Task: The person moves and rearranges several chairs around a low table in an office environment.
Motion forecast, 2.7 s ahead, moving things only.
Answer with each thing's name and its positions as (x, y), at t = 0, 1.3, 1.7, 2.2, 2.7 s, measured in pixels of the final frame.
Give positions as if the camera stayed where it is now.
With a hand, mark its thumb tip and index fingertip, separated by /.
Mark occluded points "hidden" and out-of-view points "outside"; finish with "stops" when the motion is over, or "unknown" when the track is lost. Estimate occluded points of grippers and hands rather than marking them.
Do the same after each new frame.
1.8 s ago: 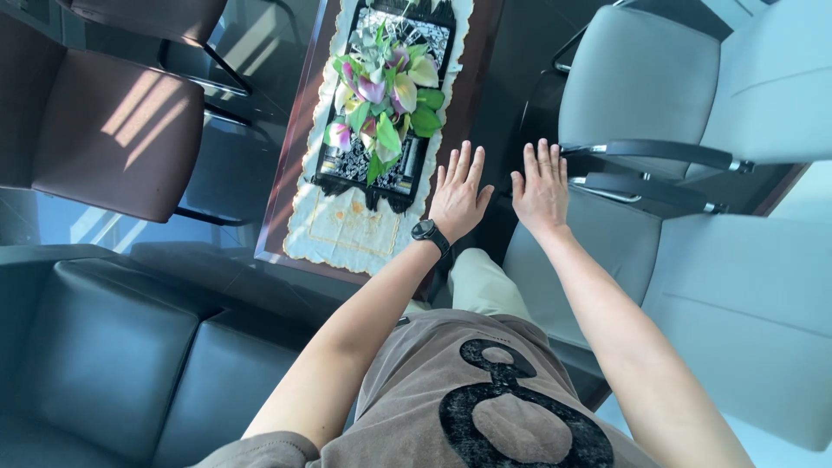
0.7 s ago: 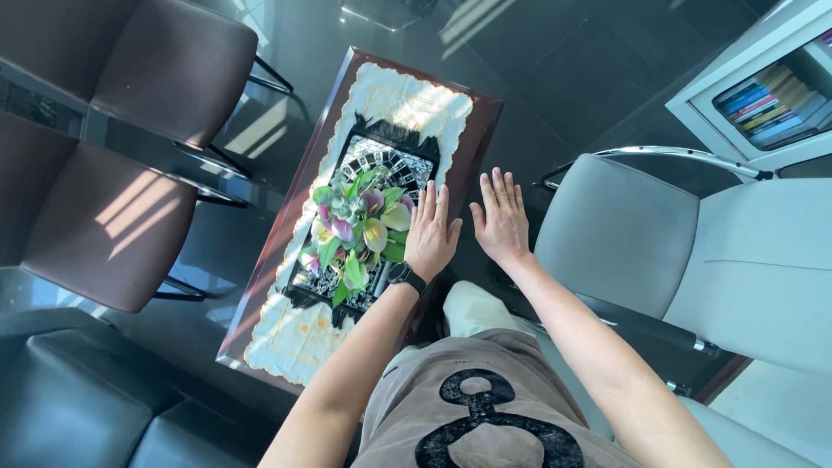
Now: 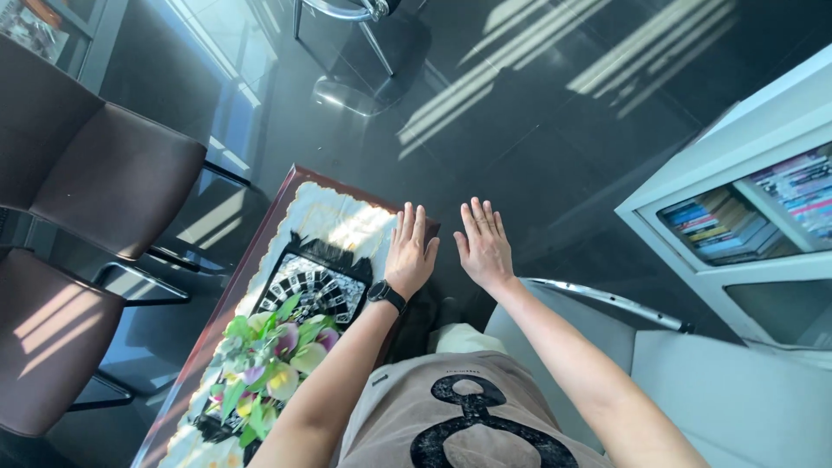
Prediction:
left hand: (436, 245)/(418, 210) (444, 25)/(426, 1) outside outside outside
right hand: (456, 237)/(465, 208) (469, 15)/outside outside outside outside

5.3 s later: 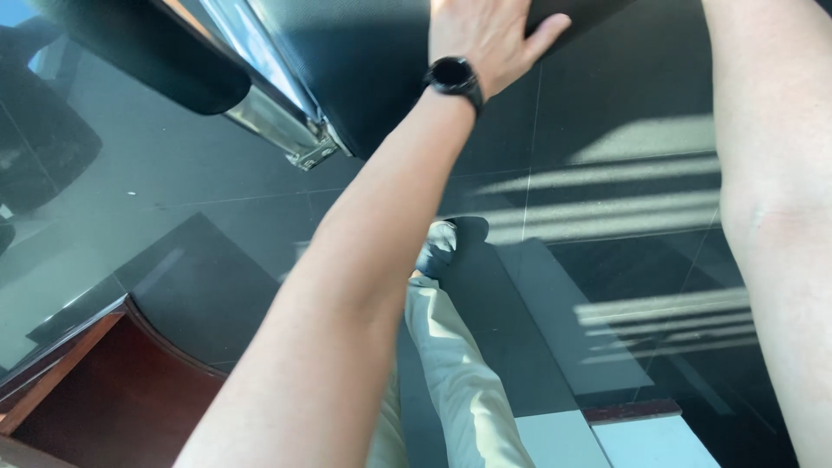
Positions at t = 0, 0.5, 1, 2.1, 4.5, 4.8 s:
black leather armchair with chrome frame: (358, 39) outside outside (387, 74) (398, 158) (387, 184)
left hand: (571, 14)/outside (571, 51)/outside (540, 105)/outside (351, 203)/(307, 135) unknown

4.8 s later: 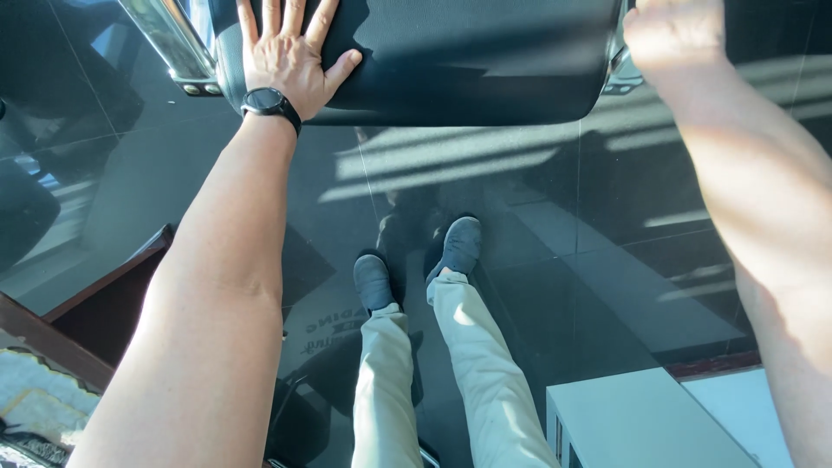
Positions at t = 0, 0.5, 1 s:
black leather armchair with chrome frame: (422, 39) (412, 60) (424, 78)
left hand: (360, 52)/outside (354, 92)/(337, 26) (413, 105)/(380, 49)
right hand: (646, 34)/(648, 32) (629, 102)/(631, 99) (513, 116)/(534, 75)

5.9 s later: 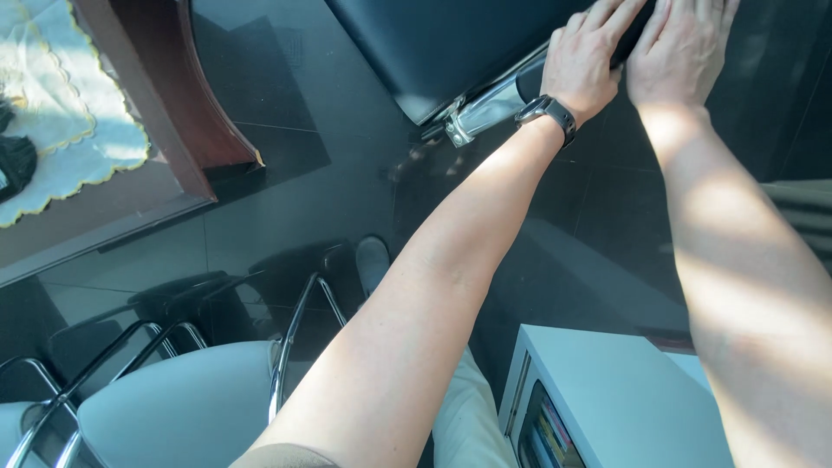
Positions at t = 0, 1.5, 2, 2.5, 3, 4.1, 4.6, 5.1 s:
black leather armchair with chrome frame: (468, 32) (468, 65) (452, 58) (453, 45) (453, 77) (421, 17) (400, 6) outside
left hand: (611, 61)/outside (503, 158)/(505, 119) (495, 189)/(460, 125) (497, 174)/(468, 114) (501, 156)/(468, 101) (488, 195)/(460, 141) (487, 194)/(461, 138) (479, 195)/(452, 139)

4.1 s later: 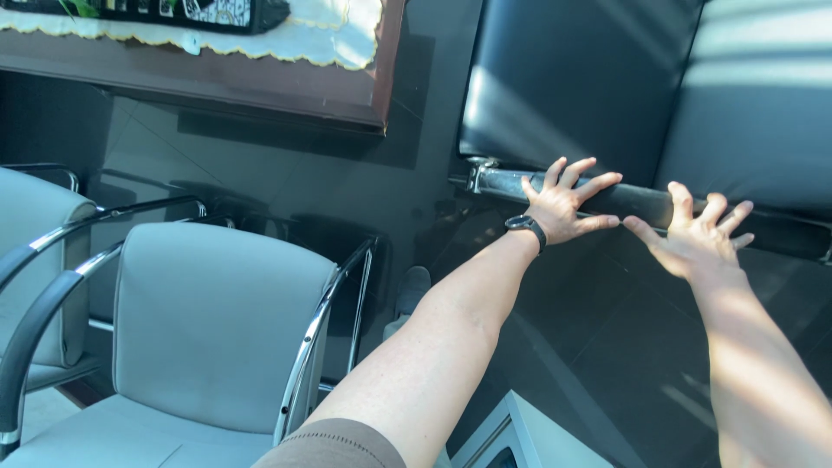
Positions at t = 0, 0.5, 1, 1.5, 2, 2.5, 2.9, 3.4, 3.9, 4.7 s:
black leather armchair with chrome frame: (643, 85) (636, 74) (641, 69) (657, 71) (656, 91) (652, 91) (651, 72) (654, 54) (654, 42) (646, 37)
left hand: (616, 228)/(615, 180) (615, 227)/(618, 178) (608, 225)/(611, 175) (611, 223)/(617, 176) (605, 230)/(611, 184) (613, 228)/(619, 180) (610, 222)/(613, 172) (608, 215)/(613, 162) (589, 204)/(591, 154) (576, 206)/(577, 168)
right hand: (628, 224)/(676, 183) (629, 224)/(678, 180) (622, 219)/(669, 172) (621, 215)/(663, 170) (617, 219)/(659, 180) (620, 220)/(664, 175) (616, 214)/(657, 169) (615, 210)/(656, 164) (612, 207)/(654, 161) (614, 211)/(657, 170)

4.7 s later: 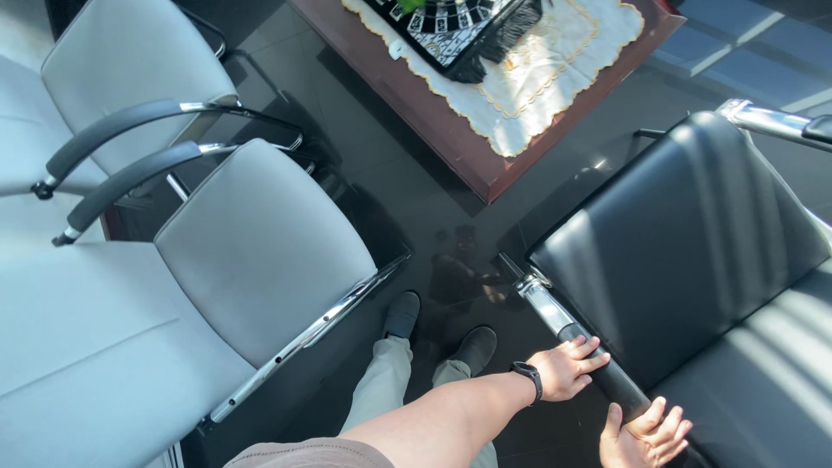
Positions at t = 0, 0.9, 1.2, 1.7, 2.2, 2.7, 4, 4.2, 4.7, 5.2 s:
black leather armchair with chrome frame: (722, 286) (678, 280) stops
left hand: (585, 380)/(606, 354) (446, 208)/(447, 174) (427, 153)/(440, 119) (434, 134)/(440, 109) (433, 136)/(439, 109) (349, 157)/(336, 129) (256, 280)/(224, 283) (259, 279)/(227, 282) stops
right hand: (609, 401)/(661, 398) (473, 224)/(505, 183) (459, 199)/(480, 145) (473, 191)/(476, 143) (472, 193)/(477, 143) (461, 187)/(474, 138) (274, 261)/(264, 236) (278, 259)/(270, 235) (286, 259)/(280, 234) (272, 253)/(263, 229)

